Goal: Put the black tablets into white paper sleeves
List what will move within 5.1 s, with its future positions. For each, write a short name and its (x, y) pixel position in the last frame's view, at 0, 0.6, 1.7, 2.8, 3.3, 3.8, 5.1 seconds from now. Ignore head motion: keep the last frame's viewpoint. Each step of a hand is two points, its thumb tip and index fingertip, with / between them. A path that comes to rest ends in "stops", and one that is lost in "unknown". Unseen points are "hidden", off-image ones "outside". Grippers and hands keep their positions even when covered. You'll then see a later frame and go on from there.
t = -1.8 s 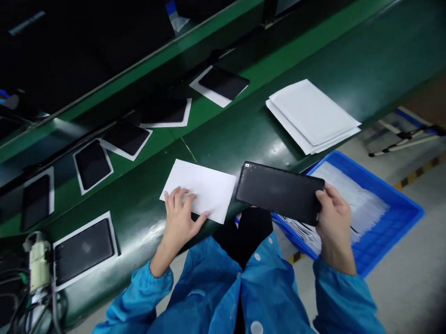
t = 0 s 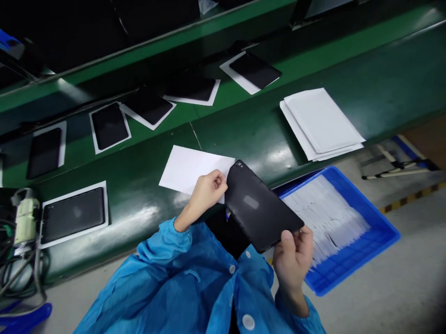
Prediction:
black tablet: (261, 205) (251, 216) hidden hidden hidden hidden hidden
white paper sleeve: (194, 172) (229, 180) (334, 123) (325, 124) stops
black tablet: (254, 70) (254, 70) (268, 62) (188, 176) (239, 176) (250, 181) (263, 184)
white paper sleeve: (239, 79) (239, 79) (246, 52) (158, 165) (174, 173) (179, 187) (178, 178)
left hand: (223, 184)/(223, 186) (239, 217)/(240, 221) (259, 83)/(268, 82) (185, 205)/(190, 208) (188, 211)/(184, 204) (198, 210)/(195, 215) (175, 179)/(172, 170)
right hand: (286, 228)/(289, 223) (244, 215)/(246, 201) (352, 141)/(354, 143) (211, 187)/(219, 178) (269, 190)/(266, 180) (276, 197)/(272, 187) (288, 202)/(289, 194)

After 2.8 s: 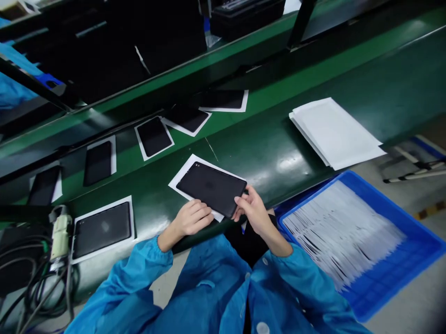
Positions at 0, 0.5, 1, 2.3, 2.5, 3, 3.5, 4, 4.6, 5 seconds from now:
black tablet: (211, 187) (262, 185) (275, 189) (286, 192) (277, 196) (278, 200) (278, 203) (285, 206) (281, 211) (264, 223)
white paper sleeve: (183, 178) (195, 185) (201, 198) (198, 190) (200, 187) (204, 199) (200, 183) (206, 183) (204, 185) (217, 174)
left hand: (208, 216)/(213, 219) (210, 223)/(204, 215) (219, 221)/(217, 227) (196, 191)/(192, 182) (231, 215)/(228, 200) (226, 228)/(227, 221) (217, 206)/(213, 212) (227, 201)/(222, 207) (226, 199)/(224, 202) (232, 199)/(231, 202)
right hand: (232, 197)/(238, 188) (292, 198)/(286, 188) (300, 205)/(292, 195) (313, 210)/(311, 201) (305, 215)/(300, 206) (300, 218)/(296, 210) (302, 222)/(300, 212) (304, 227)/(305, 216) (300, 233)/(301, 222) (279, 242)/(277, 229)

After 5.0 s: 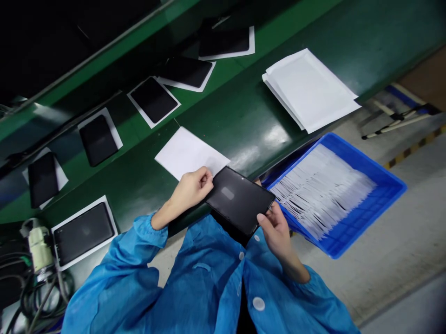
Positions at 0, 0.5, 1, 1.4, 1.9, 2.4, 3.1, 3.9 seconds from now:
white paper sleeve: (190, 158) (220, 172) (291, 161) (319, 91) (315, 90) stops
black tablet: (224, 41) (224, 41) (224, 41) (246, 7) (234, 86) (198, 192) (213, 207) (240, 189)
white paper sleeve: (230, 55) (230, 55) (230, 55) (272, 9) (254, 134) (204, 216) (207, 231) hidden
left hand: (209, 181)/(209, 184) (244, 206)/(243, 210) (221, 79)/(226, 71) (242, 52)/(242, 48) (222, 137)/(225, 140) (169, 188)/(180, 181) (180, 206)/(197, 199) unknown
right hand: (258, 213)/(257, 201) (236, 199)/(240, 190) (311, 180)/(323, 177) (341, 111)/(350, 115) (271, 146)/(268, 142) (239, 179)/(240, 174) (247, 204)/(244, 197) (271, 185)/(271, 180)

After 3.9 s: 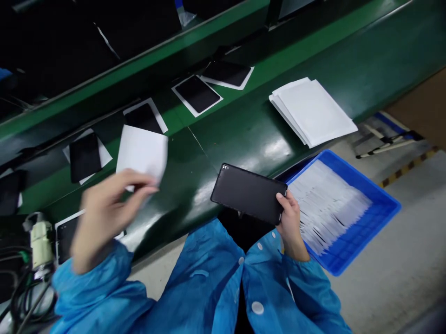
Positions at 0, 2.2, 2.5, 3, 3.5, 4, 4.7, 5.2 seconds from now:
white paper sleeve: hidden (326, 122) (313, 115) stops
black tablet: (226, 72) (248, 54) (253, 51) (233, 147) (197, 182) (226, 172) (252, 172) (241, 173)
white paper sleeve: (225, 84) (260, 69) (267, 64) (252, 173) (197, 209) (106, 167) (170, 188) (162, 185)
right hand: (276, 193)/(275, 188) (337, 141)/(339, 142) (339, 138)/(343, 149) (250, 155)/(243, 150) (230, 178)/(229, 177) (257, 167)/(254, 166) (285, 173)/(266, 170) (276, 179)/(261, 172)

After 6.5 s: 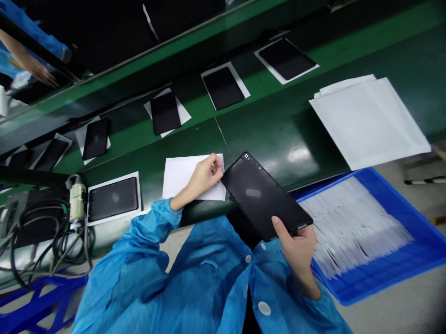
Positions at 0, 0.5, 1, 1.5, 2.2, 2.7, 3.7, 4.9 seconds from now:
black tablet: (266, 197) (259, 200) (261, 205) hidden hidden hidden hidden hidden
white paper sleeve: (191, 177) (195, 171) (237, 157) (274, 168) (386, 122) (376, 123) stops
black tablet: (286, 58) (286, 58) (286, 58) (286, 58) (303, 47) (266, 125) (233, 191) (261, 196)
white paper sleeve: (272, 71) (272, 71) (272, 71) (272, 71) (286, 46) (324, 128) (230, 162) hidden
left hand: (220, 172)/(218, 168) (227, 171)/(229, 170) (253, 190)/(255, 193) (303, 192)/(301, 196) (308, 68)/(306, 73) (277, 152)/(275, 155) (192, 176)/(199, 185) unknown
right hand: (271, 215)/(281, 207) (265, 207)/(268, 198) (260, 202)/(261, 205) (283, 194)/(282, 194) (397, 149)/(406, 157) (312, 168)/(303, 155) (266, 185)/(264, 177) (292, 194)/(291, 189)

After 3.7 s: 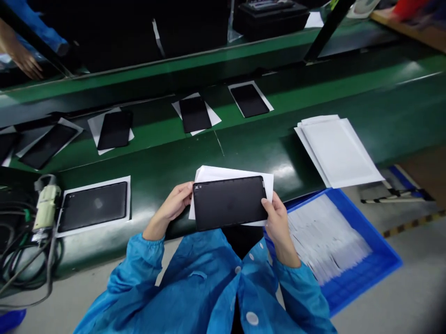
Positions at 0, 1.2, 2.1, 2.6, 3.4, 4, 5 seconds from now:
black tablet: (230, 201) (255, 207) (253, 209) (254, 208) (269, 207) (269, 214) (250, 215)
white paper sleeve: (233, 173) hidden (191, 167) (192, 165) (200, 169) (195, 167) (211, 162)
right hand: (261, 197)/(258, 189) (283, 206)/(281, 202) (281, 208)/(280, 204) (281, 207)/(281, 205) (287, 221)/(291, 219) (289, 230)/(292, 226) (255, 231)/(263, 215)

